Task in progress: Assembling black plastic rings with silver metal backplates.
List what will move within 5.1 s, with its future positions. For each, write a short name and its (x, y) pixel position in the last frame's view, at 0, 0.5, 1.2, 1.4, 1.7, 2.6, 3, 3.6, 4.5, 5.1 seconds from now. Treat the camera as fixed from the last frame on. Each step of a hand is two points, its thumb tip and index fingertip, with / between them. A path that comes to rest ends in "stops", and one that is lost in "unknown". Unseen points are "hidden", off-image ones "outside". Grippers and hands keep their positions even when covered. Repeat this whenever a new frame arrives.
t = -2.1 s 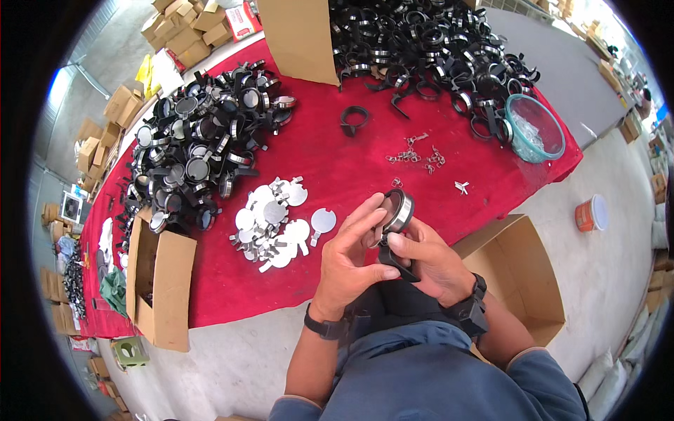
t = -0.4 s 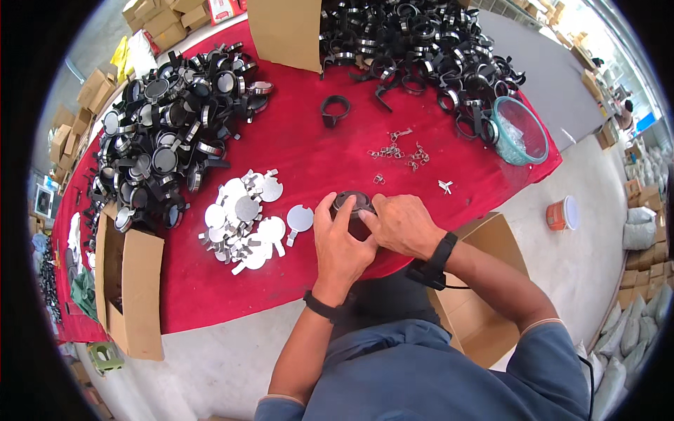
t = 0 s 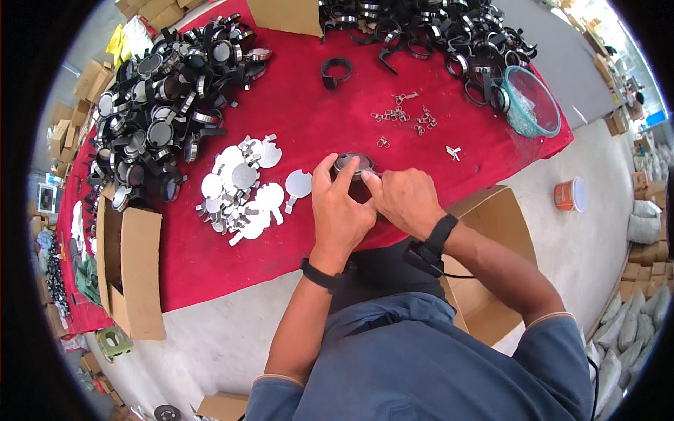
black ring with silver backplate: (353, 166) (355, 173) (389, 182) (380, 180) (190, 138) hidden hidden hidden hidden hidden
black plastic handle piece: hidden (411, 202) (417, 209) (418, 211) (421, 214) (475, 124) stops
black ring with handle: (336, 71) (336, 71) (336, 71) (336, 71) (336, 71) (336, 71) (333, 81) (357, 159) stops
silver backplate with tab: (299, 184) (299, 184) (299, 184) (299, 184) (299, 184) (299, 184) (299, 184) (299, 184) (291, 184) (337, 185)
left hand: (374, 182)/(353, 160) (369, 219)/(347, 163) (397, 253)/(381, 168) (387, 246)/(375, 170) (208, 169)/(188, 139) (303, 101)/(298, 67) (327, 93)/(327, 91) (357, 202)/(357, 202) (288, 182)/(282, 179) (328, 181)/(324, 182)
right hand: (366, 184)/(385, 189) (406, 195)/(395, 198) (385, 209)/(364, 195) (388, 214)/(366, 197) (412, 206)/(396, 200) (473, 127)/(475, 114) (473, 124)/(483, 108) (376, 191)/(384, 165) (362, 182)/(370, 160) (355, 195)/(342, 195)

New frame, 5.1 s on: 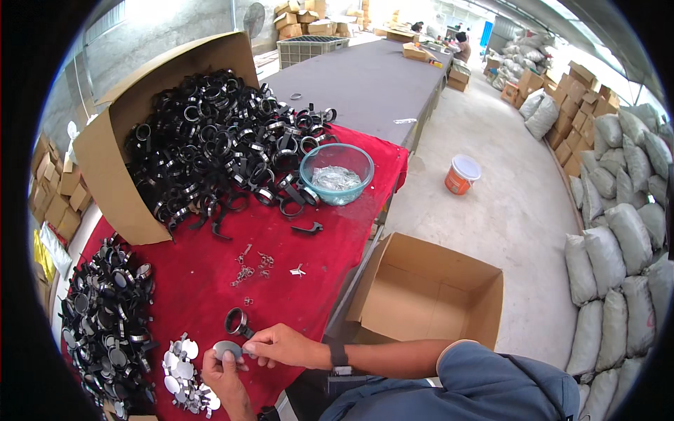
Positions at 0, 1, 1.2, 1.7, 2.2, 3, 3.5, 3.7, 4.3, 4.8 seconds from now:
black ring with handle: (236, 321) (243, 316) (241, 320) (241, 321) (251, 312) (239, 332) (235, 345) (239, 343) (235, 345) (230, 344)
silver backplate with tab: (226, 352) (240, 309) (233, 317) (233, 321) (240, 317) (232, 337) (228, 348) (233, 346) (229, 348) (226, 346)
left hand: (226, 349)/(228, 350) (247, 325)/(229, 311) (250, 324)/(230, 313) (248, 329)/(234, 319) (254, 322)/(237, 311) (243, 353)/(215, 338) (229, 349)/(227, 339) (235, 346)/(232, 341) (223, 347)/(228, 339) (221, 347)/(221, 338)
right hand: (248, 348)/(245, 351) (263, 302)/(261, 296) (250, 313)/(248, 307) (253, 317)/(250, 314) (262, 308)/(257, 303) (245, 328)/(240, 322) (243, 339)/(238, 330) (244, 338)/(238, 329) (240, 342)/(233, 328) (236, 341)/(230, 322)

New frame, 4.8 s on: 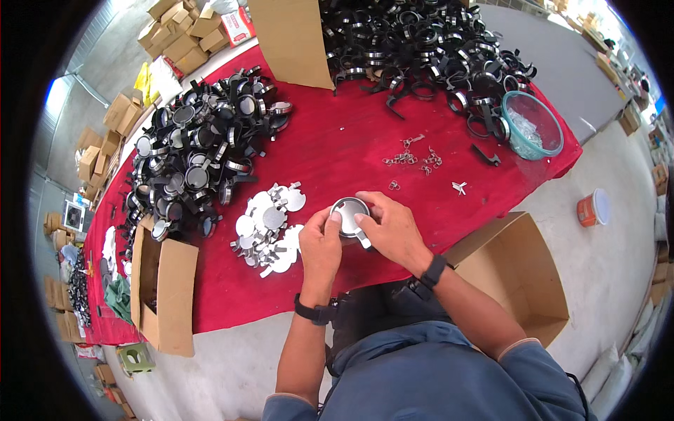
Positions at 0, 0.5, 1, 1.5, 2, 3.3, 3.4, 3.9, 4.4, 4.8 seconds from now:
black ring with handle: (350, 217) (357, 207) (358, 206) stops
silver backplate with tab: (350, 217) (356, 203) stops
small metal spring: hidden hidden hidden (405, 167) (405, 163) (374, 209) (369, 212) (364, 210) hidden hidden
left hand: (337, 214)/(339, 206) (372, 243)/(357, 210) (373, 243)/(358, 210) (374, 242)/(358, 210) (374, 243)/(359, 211) (368, 234)/(357, 204) (365, 230)/(357, 204) (361, 219)/(358, 203) stops
right hand: (359, 218)/(363, 195) (369, 202)/(370, 199) (405, 188)/(408, 185) (409, 168)/(406, 166) (409, 162)/(407, 161) (384, 211)/(378, 205) (379, 212)/(373, 205) (375, 215)/(369, 210) (422, 206)/(420, 199) (471, 194)/(473, 190)

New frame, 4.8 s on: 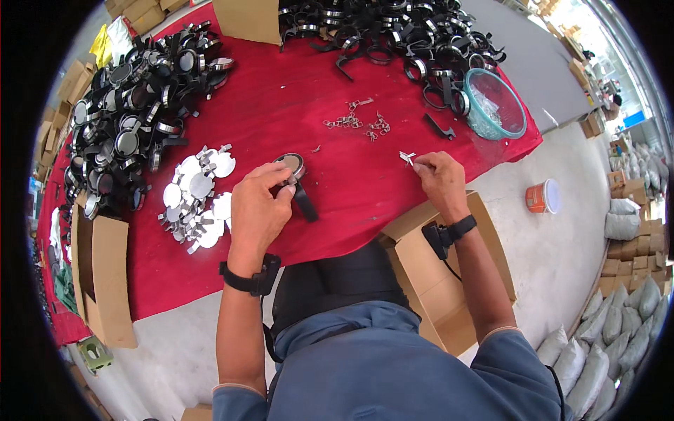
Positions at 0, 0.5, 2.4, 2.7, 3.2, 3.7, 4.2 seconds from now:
small metal pin: (412, 163) (407, 160) (294, 182) (296, 178) (298, 181) (292, 182) hidden
left hand: (287, 189)/(287, 169) (286, 187)/(286, 169) (287, 190)/(287, 176) (287, 190)/(285, 172) (288, 191)/(288, 174) (284, 191)/(284, 174) (300, 198)/(290, 171)
right hand: (417, 165)/(419, 162) (408, 163)/(413, 163) (309, 183)/(300, 180) (305, 178)/(299, 175) (310, 187)/(305, 178) (300, 207)/(295, 183) (437, 131)/(440, 109)

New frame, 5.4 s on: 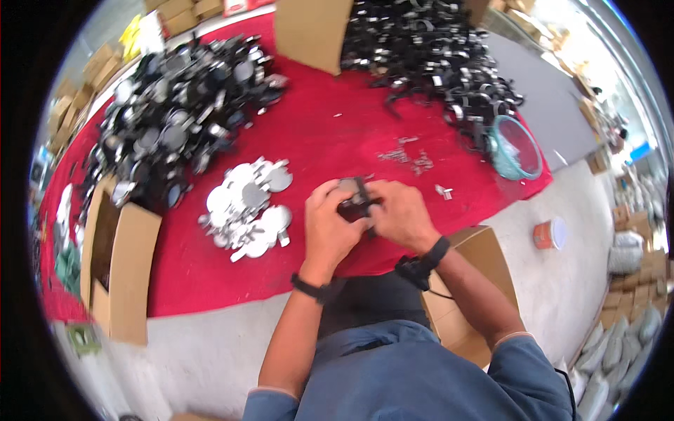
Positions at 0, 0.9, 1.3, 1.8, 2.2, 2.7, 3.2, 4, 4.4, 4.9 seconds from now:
black plastic handle piece: (363, 195) hidden hidden (409, 238) (394, 218) (391, 222) (389, 225) (456, 160) (462, 162) (468, 165)
black ring with handle: (351, 195) (335, 192) (339, 193) (362, 204) (346, 202) (329, 200) (106, 139) hidden hidden hidden
silver backplate with tab: (349, 188) (335, 188) (338, 190) (359, 197) (342, 198) (329, 198) (106, 136) hidden hidden hidden
black ring with handle: hidden hidden hidden hidden hidden hidden hidden hidden (436, 115) (420, 129)
left hand: (361, 221)/(346, 196) (346, 214)/(339, 192) (353, 223)/(338, 194) (328, 249)/(343, 191) (354, 242)/(336, 196) (343, 230)/(328, 202) (140, 148)/(106, 130) (331, 250)/(324, 225) (332, 260)/(325, 242) (334, 255)/(326, 233)
right hand: (371, 210)/(365, 194) (340, 208)/(349, 204) (367, 228)/(377, 228) (408, 225)/(398, 234) (384, 228)/(379, 218) (348, 226)/(350, 219) (393, 231)/(388, 229) (455, 166)/(456, 159) (441, 122)/(446, 115) (431, 121)/(429, 116)

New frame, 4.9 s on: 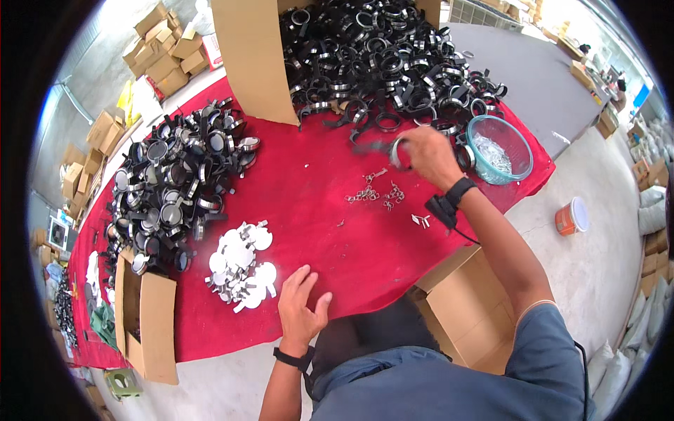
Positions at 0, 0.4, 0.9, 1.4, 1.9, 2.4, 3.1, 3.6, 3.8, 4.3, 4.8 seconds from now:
black ring with handle: (401, 154) (338, 260) (326, 250) (321, 239) (324, 240) stops
silver backplate with tab: (242, 257) (242, 257) (242, 257) (242, 257) (242, 257) (242, 257) (242, 257) (242, 258) (238, 264) (288, 251) (328, 228)
small metal spring: hidden hidden hidden hidden (353, 222) (364, 226) (379, 233) (375, 231) (375, 231) (375, 231) hidden
left hand: (327, 296)/(316, 278) (339, 287)/(324, 257) (342, 269)/(330, 256) (336, 257)/(321, 245) (320, 260)/(308, 245) (342, 264)/(330, 242) (288, 268)/(278, 254) (245, 260)/(231, 255) (232, 262)/(230, 267) (277, 256)/(281, 253) (308, 240)/(306, 236)
right hand: (406, 145)/(403, 140) (333, 254)/(320, 248) (348, 217)/(350, 211) (359, 225)/(357, 222) (360, 217)/(355, 211) (368, 227)/(367, 225) (383, 232)/(382, 227) (392, 226)/(390, 217) (394, 222)/(393, 213) (308, 274)/(306, 258) (352, 238)/(348, 227)

